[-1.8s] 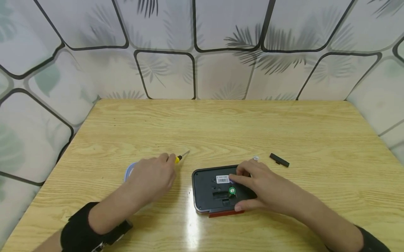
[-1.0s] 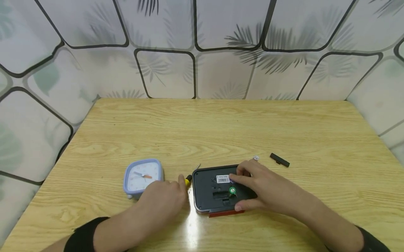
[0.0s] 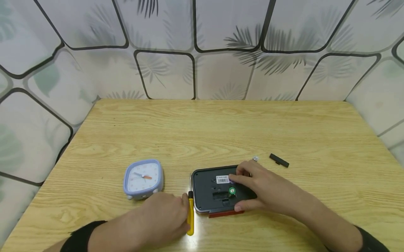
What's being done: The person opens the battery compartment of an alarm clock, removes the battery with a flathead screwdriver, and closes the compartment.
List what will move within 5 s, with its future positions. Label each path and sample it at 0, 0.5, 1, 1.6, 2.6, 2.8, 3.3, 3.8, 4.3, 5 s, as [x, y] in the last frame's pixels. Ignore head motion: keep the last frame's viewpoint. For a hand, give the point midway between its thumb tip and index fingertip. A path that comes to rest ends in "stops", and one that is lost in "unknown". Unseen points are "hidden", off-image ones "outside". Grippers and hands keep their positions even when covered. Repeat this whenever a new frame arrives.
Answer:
yellow-handled flathead screwdriver: [191, 206] [186, 227] stops
green battery: [232, 191] [232, 191] [231, 193] [231, 194] [258, 155] [264, 149] [265, 158] [263, 162] stops
left hand: [187, 208] [190, 212] [206, 205] stops
right hand: [230, 192] [230, 191] [230, 194] [230, 193] [260, 156] [265, 150] [264, 156] [263, 161] [268, 159] [278, 167]

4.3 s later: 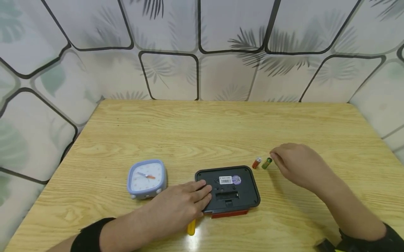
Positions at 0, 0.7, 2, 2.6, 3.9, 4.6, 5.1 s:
black battery cover: hidden [278, 160] [268, 193] [225, 195] [228, 199] hidden hidden
left hand: [207, 207] [207, 207] [204, 205] [207, 207] [209, 207] [209, 209] [213, 202]
right hand: [271, 160] [281, 168] [266, 196] [236, 203] [232, 206] [231, 203] [234, 199]

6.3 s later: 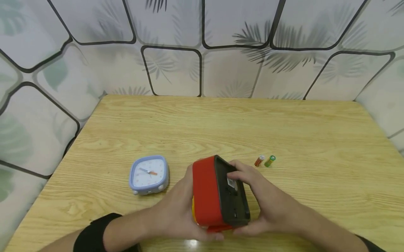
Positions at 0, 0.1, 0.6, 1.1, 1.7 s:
red alarm clock with black back: [222, 194] [219, 194] [222, 192] [214, 187] [215, 180]
left hand: [222, 198] [220, 199] [212, 188] [212, 186] [203, 176]
right hand: [229, 201] [228, 201] [231, 215] [233, 195] [242, 182]

